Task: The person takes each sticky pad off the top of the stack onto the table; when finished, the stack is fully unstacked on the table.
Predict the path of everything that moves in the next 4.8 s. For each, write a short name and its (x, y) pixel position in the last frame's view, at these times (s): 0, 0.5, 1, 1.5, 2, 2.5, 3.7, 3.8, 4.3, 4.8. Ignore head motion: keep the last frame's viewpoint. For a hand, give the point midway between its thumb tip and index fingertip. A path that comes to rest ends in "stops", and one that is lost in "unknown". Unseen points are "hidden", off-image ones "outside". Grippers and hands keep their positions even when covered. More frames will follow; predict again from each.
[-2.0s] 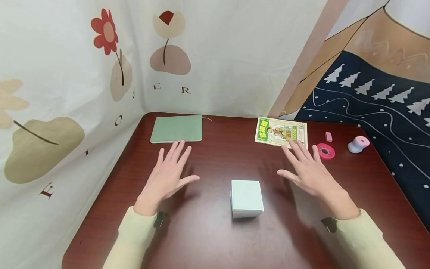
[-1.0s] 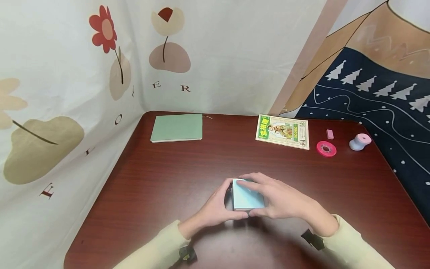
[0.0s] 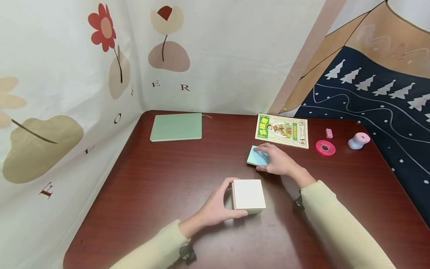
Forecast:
yellow sticky pad: (249, 194) (249, 194) (249, 194) (249, 194) (260, 181) (286, 162) stops
right hand: (250, 159) (249, 160) (242, 166) (235, 201) (247, 186) (275, 165) (262, 165) (255, 171) (234, 202) (242, 196)

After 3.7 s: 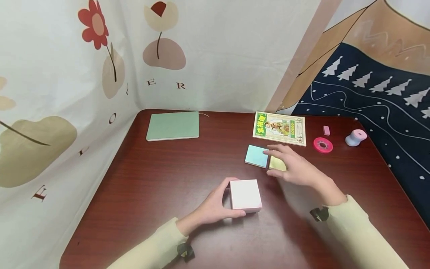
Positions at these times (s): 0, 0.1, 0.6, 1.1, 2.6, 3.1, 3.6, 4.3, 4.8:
pink sticky pad: (245, 194) (245, 194) (245, 195) (252, 191) (307, 168) stops
pink sticky pad: hidden hidden hidden (243, 197) (243, 197) (243, 197) (246, 196) (272, 185) (334, 170)
right hand: (260, 164) (253, 170) (232, 202) (240, 196) (294, 166) (249, 186) (232, 203) (259, 189) (321, 173)

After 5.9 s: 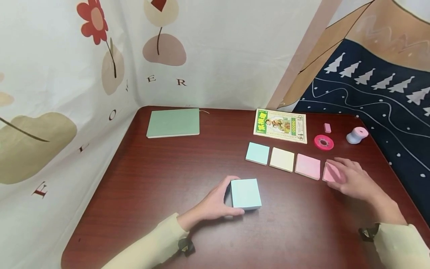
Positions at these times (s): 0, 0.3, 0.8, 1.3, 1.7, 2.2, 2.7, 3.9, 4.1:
light blue sticky pad: (246, 194) (246, 194) (246, 194) (247, 193) (248, 161) (231, 144) stops
right hand: (321, 174) (284, 177) (237, 200) (237, 198) (238, 166) (222, 147) (222, 149) (233, 200) (234, 200)

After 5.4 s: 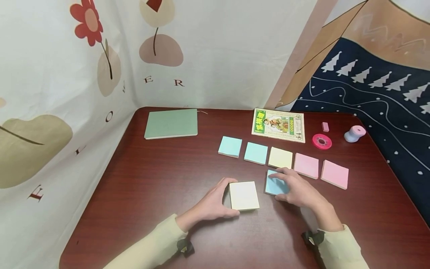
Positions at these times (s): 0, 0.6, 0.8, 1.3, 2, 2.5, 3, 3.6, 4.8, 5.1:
yellow sticky pad: (244, 196) (244, 196) (244, 196) (244, 196) (271, 183) (304, 188) stops
light green sticky pad: hidden hidden hidden hidden (243, 196) (243, 196) (243, 196) (243, 196) (253, 193) (285, 191)
right hand: (267, 188) (256, 185) (242, 196) (233, 201) (261, 187) (294, 191) (296, 193) (275, 191) (243, 197) (274, 192)

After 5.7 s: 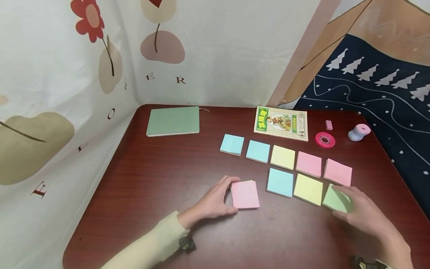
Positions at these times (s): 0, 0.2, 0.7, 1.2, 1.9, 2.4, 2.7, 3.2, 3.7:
pink sticky pad: (245, 194) (245, 194) (245, 194) (245, 194) (244, 195) (266, 189) (312, 171) (372, 183) (366, 185)
right hand: (327, 201) (327, 201) (325, 198) (264, 197) (237, 199) (260, 192) (307, 178) (371, 185) (361, 187)

